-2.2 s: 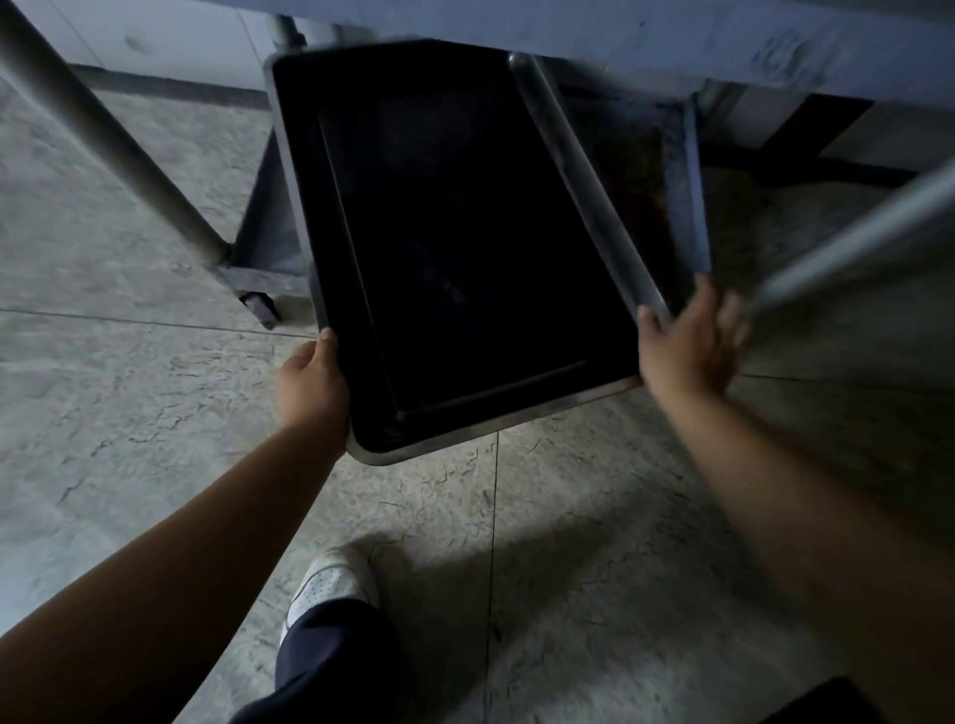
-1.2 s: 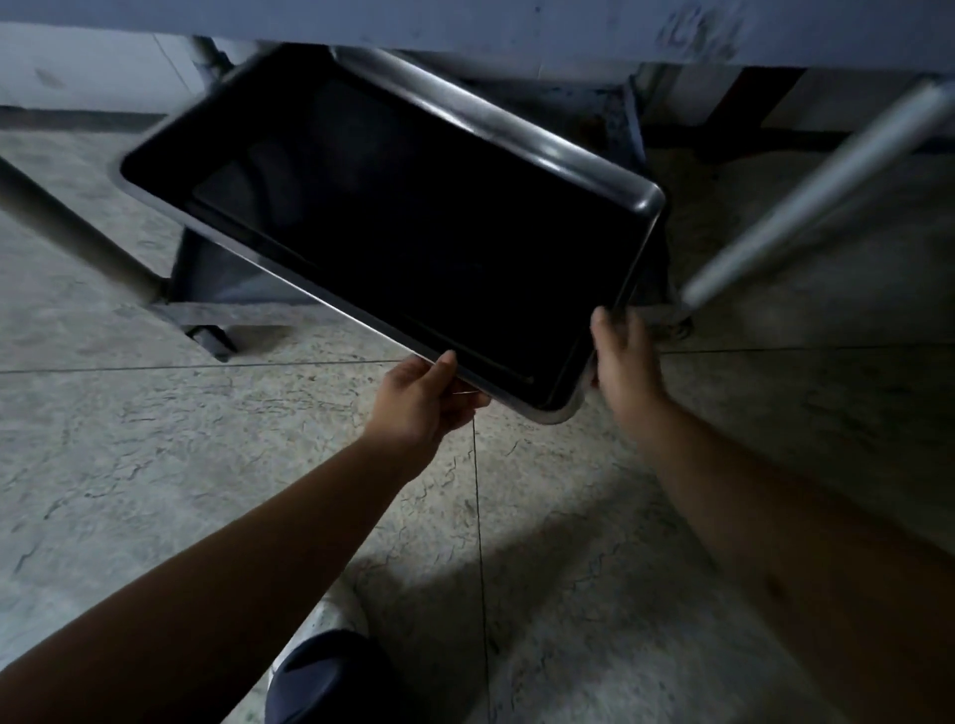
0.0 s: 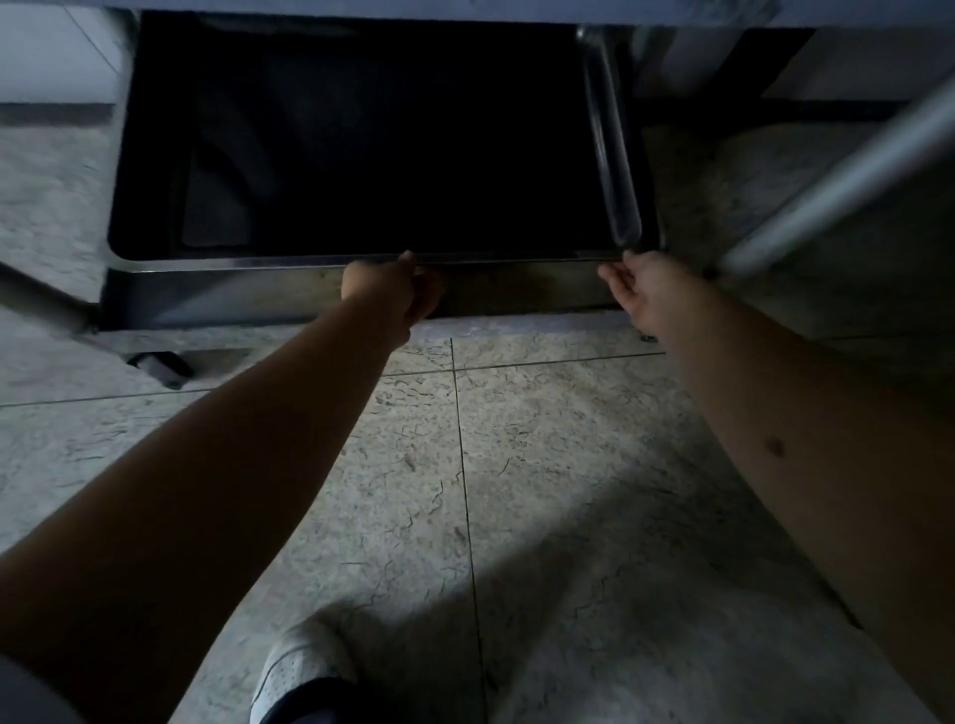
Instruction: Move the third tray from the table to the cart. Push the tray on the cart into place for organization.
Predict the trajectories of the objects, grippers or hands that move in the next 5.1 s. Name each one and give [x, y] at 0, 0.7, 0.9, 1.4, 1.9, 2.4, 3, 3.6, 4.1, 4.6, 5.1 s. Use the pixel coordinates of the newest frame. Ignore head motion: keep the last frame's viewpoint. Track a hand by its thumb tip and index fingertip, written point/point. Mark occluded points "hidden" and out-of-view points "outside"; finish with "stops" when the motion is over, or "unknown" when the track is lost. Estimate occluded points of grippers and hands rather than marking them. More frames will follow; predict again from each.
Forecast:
stainless steel tray: [385, 146] [354, 162] stops
left hand: [414, 256]/[414, 262] [459, 388]/[389, 254] [456, 530]/[296, 198] unknown
right hand: [618, 253]/[613, 261] [515, 401]/[570, 275] [568, 530]/[634, 284] unknown

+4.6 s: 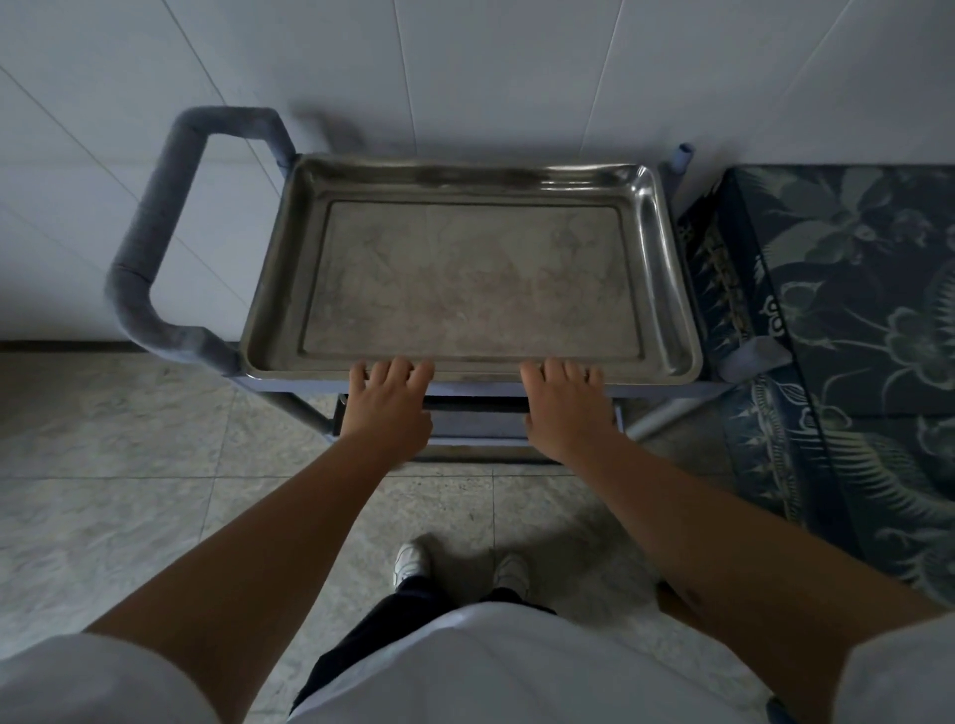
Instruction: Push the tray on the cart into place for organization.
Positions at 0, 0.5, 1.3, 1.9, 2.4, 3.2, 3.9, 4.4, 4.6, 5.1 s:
stainless steel tray: [477, 405] [477, 405] [477, 405] [477, 405] [477, 405] [471, 357] [474, 352] [475, 342] [465, 350] [465, 350]
left hand: [429, 418]/[427, 371] [458, 470]/[427, 396] [374, 608]/[357, 511] [440, 564]/[413, 482] [446, 460]/[436, 399] [431, 444]/[421, 419] [427, 447]/[412, 440] [431, 455]/[415, 428] [457, 501]/[454, 461] [443, 471]/[437, 434]
right hand: [533, 419]/[532, 374] [518, 474]/[527, 394] [432, 616]/[472, 520] [478, 578]/[503, 489] [488, 469]/[495, 406] [495, 446]/[501, 422] [500, 448]/[502, 438] [487, 453]/[497, 425] [461, 499]/[460, 464] [475, 474]/[483, 433]

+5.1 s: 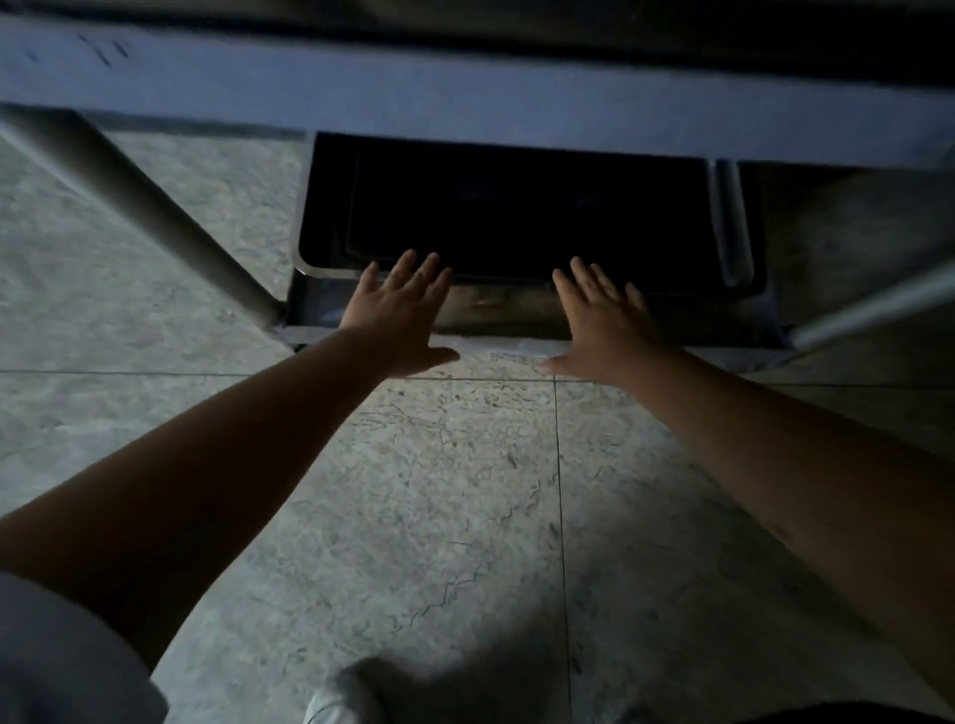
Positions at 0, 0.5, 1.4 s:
stainless steel tray: [525, 212] [512, 209] [528, 235]
left hand: [460, 352]/[446, 263] [446, 344]/[428, 288] [455, 364]/[423, 288]
right hand: [536, 363]/[559, 264] [563, 352]/[582, 302] [554, 384]/[569, 309]

